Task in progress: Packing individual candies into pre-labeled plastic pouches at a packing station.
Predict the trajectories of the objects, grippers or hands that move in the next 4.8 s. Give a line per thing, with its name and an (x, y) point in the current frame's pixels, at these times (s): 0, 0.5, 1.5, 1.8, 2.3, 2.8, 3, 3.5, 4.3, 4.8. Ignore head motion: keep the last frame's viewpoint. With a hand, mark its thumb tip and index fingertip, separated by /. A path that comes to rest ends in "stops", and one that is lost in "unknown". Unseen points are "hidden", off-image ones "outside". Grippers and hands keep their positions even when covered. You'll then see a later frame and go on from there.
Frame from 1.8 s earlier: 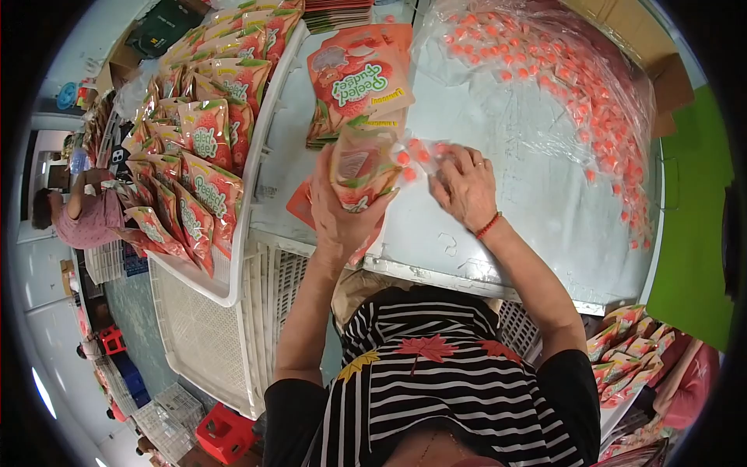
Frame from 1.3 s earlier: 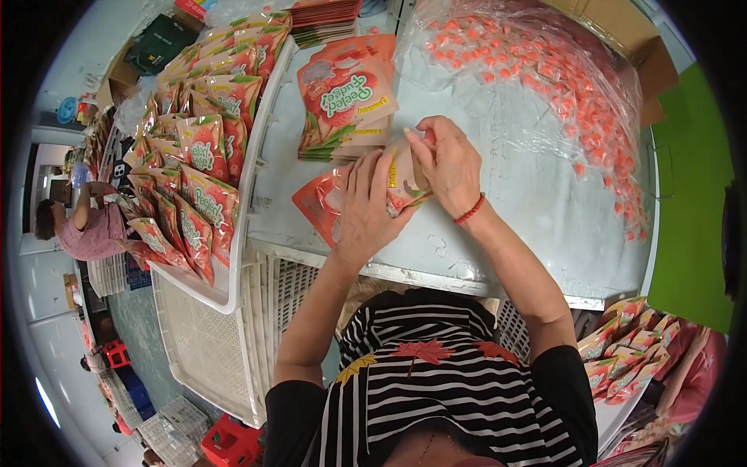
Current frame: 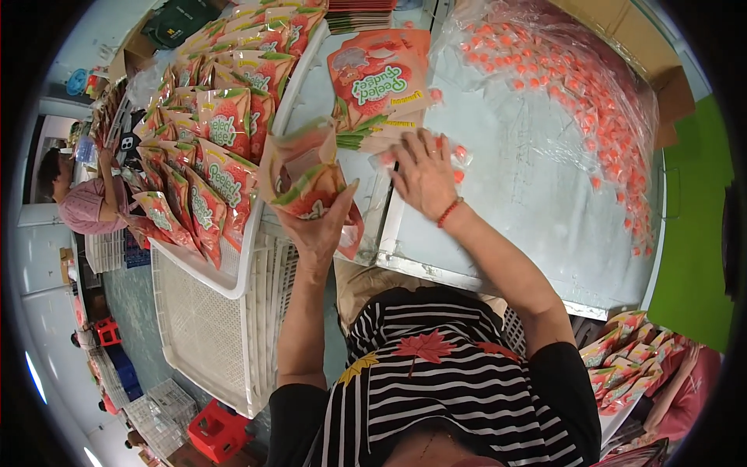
peach-print Peeled Fudge pouch: (308, 187) (320, 184) (345, 194) (374, 178) (390, 175) (382, 178) (384, 182) (410, 169) (400, 163) (460, 164)
handful of wrapped pink candies: (449, 161) (473, 167) (454, 176) (455, 159) (443, 125) hidden hidden hidden hidden hidden
left hand: (351, 186)/(289, 164) (357, 192)/(283, 161) (382, 206)/(312, 165) (412, 192)/(361, 143) (433, 191)/(393, 139) (432, 185)/(398, 142) (439, 187)/(404, 142) (448, 179)/(382, 126) (428, 180)/(382, 140) (450, 191)/(380, 101)
right hand: (396, 172)/(398, 149) (404, 186)/(396, 170) (429, 195)/(438, 146) (438, 166)/(446, 158) (447, 97)/(444, 96) (430, 159)/(429, 154) (412, 160)/(414, 157) (514, 135)/(512, 118) (513, 187)/(536, 161) (516, 166)/(514, 163)

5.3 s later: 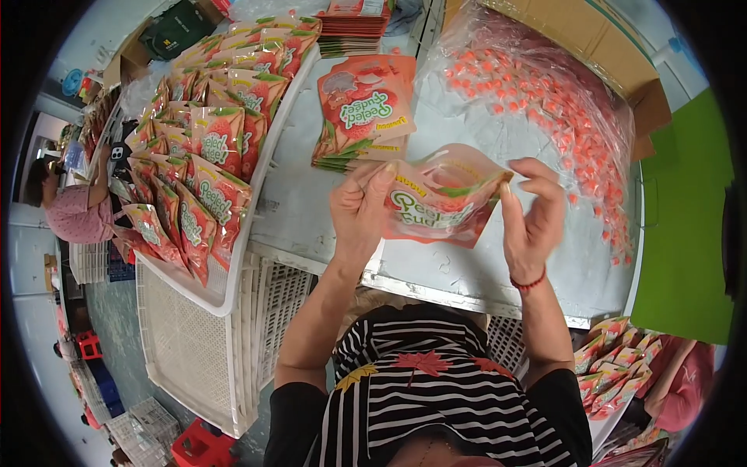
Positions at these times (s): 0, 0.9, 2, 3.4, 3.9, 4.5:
peach-print Peeled Fudge pouch: (434, 201) (409, 238) (397, 230) (311, 258) (292, 265) (167, 270)
left hand: (384, 168)/(397, 163) (419, 194)/(416, 186) (391, 194)/(382, 192) (306, 230)/(312, 224) (281, 236)/(290, 228) (171, 272)/(134, 282)
right hand: (505, 183)/(520, 182) (454, 212)/(457, 206) (448, 186)/(444, 155) (358, 249)/(370, 228) (355, 255)/(351, 235) (201, 250)/(199, 227)

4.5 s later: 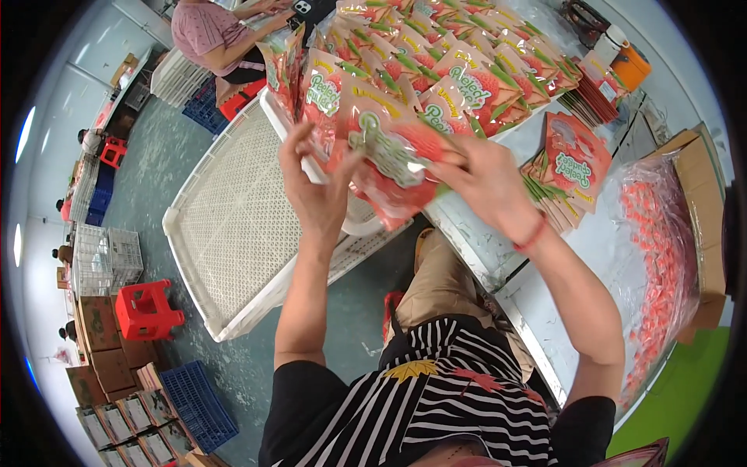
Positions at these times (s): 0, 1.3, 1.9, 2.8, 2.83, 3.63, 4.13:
peach-print Peeled Fudge pouch: (388, 152) (421, 116) (410, 124) (425, 136) stops
peach-print Peeled Fudge pouch: (575, 163) (575, 163) (575, 163) (583, 186) (585, 189) (589, 243) (590, 237)
left hand: (358, 153)/(304, 123) (432, 172)/(377, 124) (414, 177)/(371, 131) (561, 213)/(570, 210) (565, 217)/(571, 215) (578, 274)/(582, 269) (572, 276)/(582, 266)
right hand: (432, 168)/(438, 145) (482, 116)/(494, 101) (501, 262)/(507, 249) (534, 268)/(533, 260) (540, 267)/(540, 259) (572, 285)/(566, 293) (579, 291)/(579, 295)

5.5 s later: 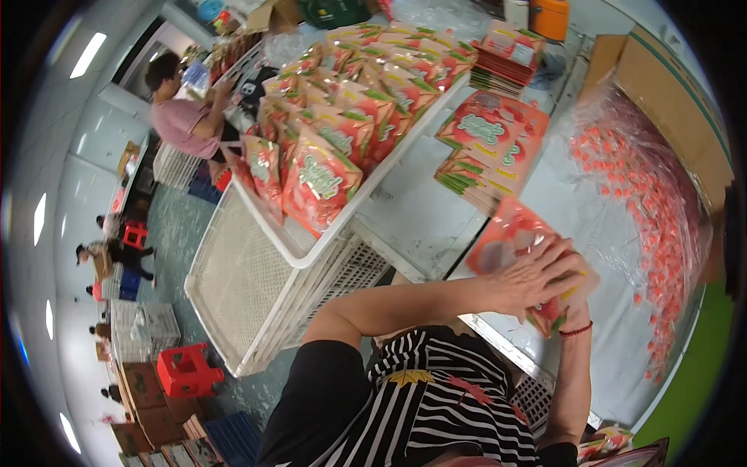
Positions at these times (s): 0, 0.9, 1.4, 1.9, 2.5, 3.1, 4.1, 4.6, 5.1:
peach-print Peeled Fudge pouch: (531, 263) (536, 271) (490, 237) (494, 226) (495, 228) (497, 233) (452, 246) (449, 244) (437, 240)
pile of wrapped pink candies: (648, 204) (648, 204) (648, 204) (645, 221) (653, 224) (649, 235) (657, 243) (661, 258) (661, 258)
handful of wrapped pink candies: hidden hidden hidden hidden hidden hidden (620, 221) (542, 257) (542, 257)
left hand: (525, 320)/(577, 278) (526, 315)/(567, 261) (497, 259)/(509, 213) (496, 262)/(499, 213) (494, 261)/(498, 212) (495, 260)/(496, 206) (458, 260)/(446, 204) (455, 257)/(439, 203) (445, 251)/(426, 197)
right hand: (566, 263)/(551, 239) (546, 284)/(536, 269) (591, 213)/(598, 200) (569, 135)/(580, 127) (601, 147)/(609, 139) (658, 219)/(674, 217) (593, 234)/(602, 217) (629, 265)/(624, 252) (583, 275)/(588, 264)

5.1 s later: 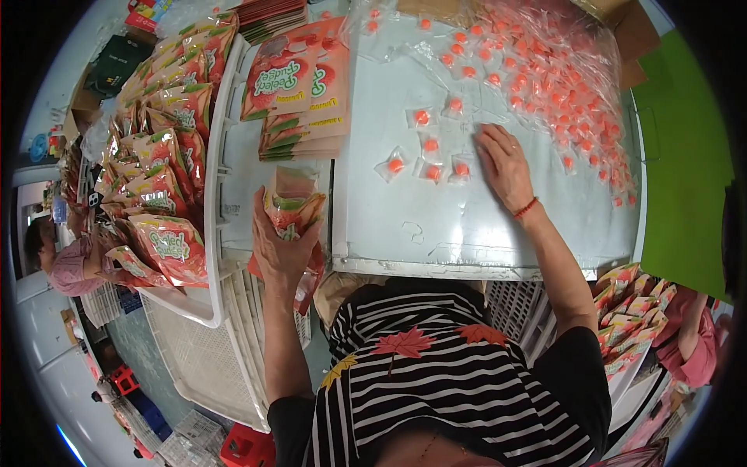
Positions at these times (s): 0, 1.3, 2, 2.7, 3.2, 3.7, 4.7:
peach-print Peeled Fudge pouch: (291, 224) (293, 215) (297, 213) (295, 211) (300, 211) (312, 202) (340, 184)
handful of wrapped pink candies: hidden (455, 56) (446, 76) (406, 109) (388, 132) stops
handful of wrapped pink candies: hidden hidden hidden hidden (506, 97) (493, 108) (411, 108)
left hand: (316, 221)/(260, 187) (316, 217)/(264, 181) (320, 216)/(270, 179) (319, 218)/(267, 181) (322, 213)/(274, 178) unknown
right hand: (485, 149)/(482, 136) (435, 65)/(444, 47) (488, 101)/(491, 86) (389, 122)/(392, 100) (491, 95)/(502, 80) (555, 89)/(536, 83) (425, 73)/(415, 82)

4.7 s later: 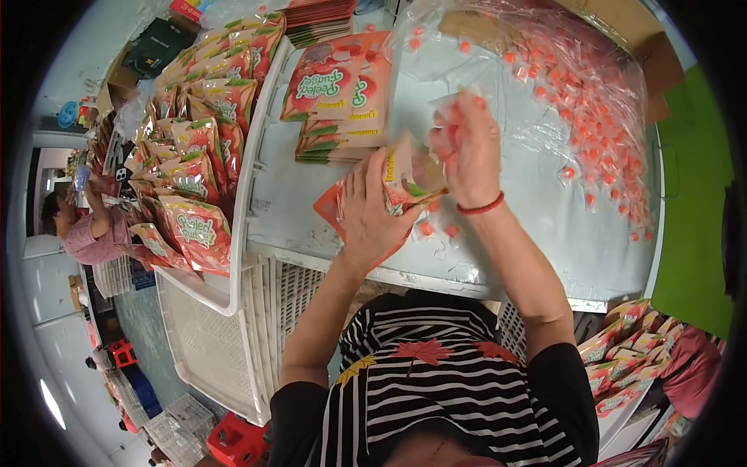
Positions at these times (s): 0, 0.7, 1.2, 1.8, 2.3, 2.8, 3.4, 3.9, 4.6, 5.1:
peach-print Peeled Fudge pouch: (376, 193) (360, 183) (331, 199) (364, 192) (362, 192) (352, 187) (311, 206) (356, 183) stops
handful of wrapped pink candies: (434, 222) (434, 222) (419, 192) (442, 130) (398, 167) hidden hidden hidden hidden hidden
handful of wrapped pink candies: (427, 148) (427, 148) (427, 148) (427, 148) (427, 148) (427, 148) (405, 174) (437, 133) hidden hidden
left hand: (421, 201)/(381, 149) (399, 190)/(328, 145) (370, 207)/(291, 176) (409, 200)/(357, 154) (407, 197)/(364, 149) (386, 199)/(320, 160) (347, 213)/(270, 193) (395, 193)/(330, 154) (422, 183)/(360, 135) (403, 197)/(306, 144)
right hand: (468, 97)/(457, 105) (416, 196)/(430, 149) (405, 209)/(408, 178) (454, 93)/(448, 97) (404, 148)/(402, 147) (460, 128)/(447, 120) (386, 188)/(389, 159) (413, 119)/(424, 128) (308, 174)/(359, 159) (359, 192)/(366, 172)

